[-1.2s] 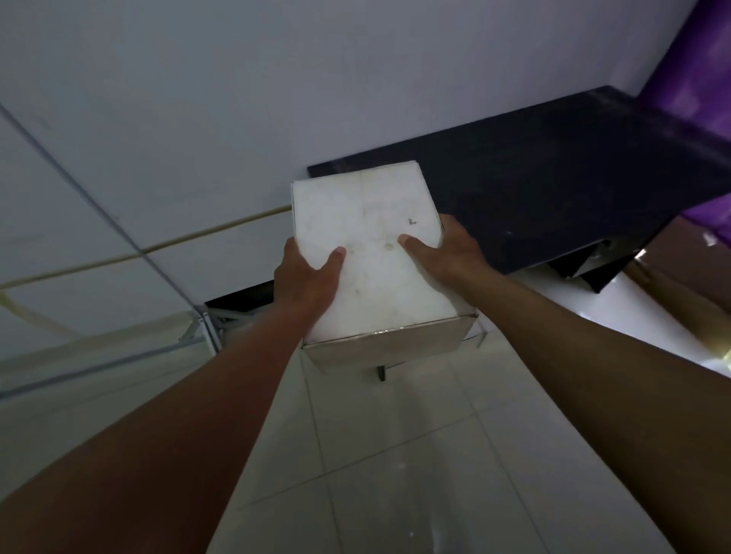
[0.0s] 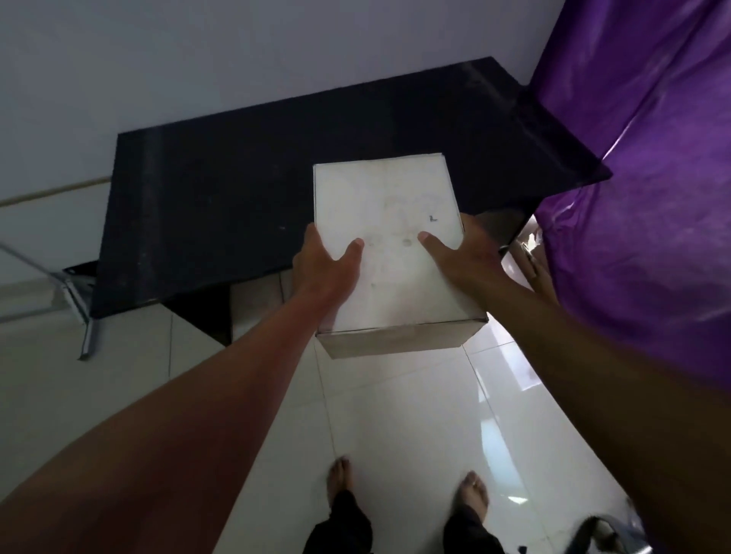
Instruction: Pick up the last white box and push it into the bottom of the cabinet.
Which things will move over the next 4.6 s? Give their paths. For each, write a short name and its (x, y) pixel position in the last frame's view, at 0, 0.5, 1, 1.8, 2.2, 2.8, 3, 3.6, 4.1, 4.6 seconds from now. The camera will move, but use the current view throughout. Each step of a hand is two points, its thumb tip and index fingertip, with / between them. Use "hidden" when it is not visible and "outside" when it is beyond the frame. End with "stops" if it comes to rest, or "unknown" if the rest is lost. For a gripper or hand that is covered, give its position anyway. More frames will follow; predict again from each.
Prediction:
white cardboard box: (392, 247) (459, 301) (444, 336) (433, 351) (431, 349) (436, 343) (437, 334) (424, 300) (416, 286) (413, 282)
left hand: (356, 237)/(335, 227) (433, 299)/(405, 292) (425, 332)/(398, 331) (420, 351)/(409, 347) (420, 353)/(399, 342) (436, 383)/(433, 346) (437, 370)/(435, 337) (419, 327)/(419, 309) (409, 309)/(411, 295) (407, 304)/(409, 290)
right hand: (422, 230)/(442, 219) (485, 285)/(497, 270) (462, 324)/(474, 314) (444, 345)/(455, 336) (442, 348)/(452, 331) (448, 379)/(441, 347) (450, 366)/(443, 337) (434, 323)/(430, 307) (426, 306)/(424, 291) (423, 302)/(421, 287)

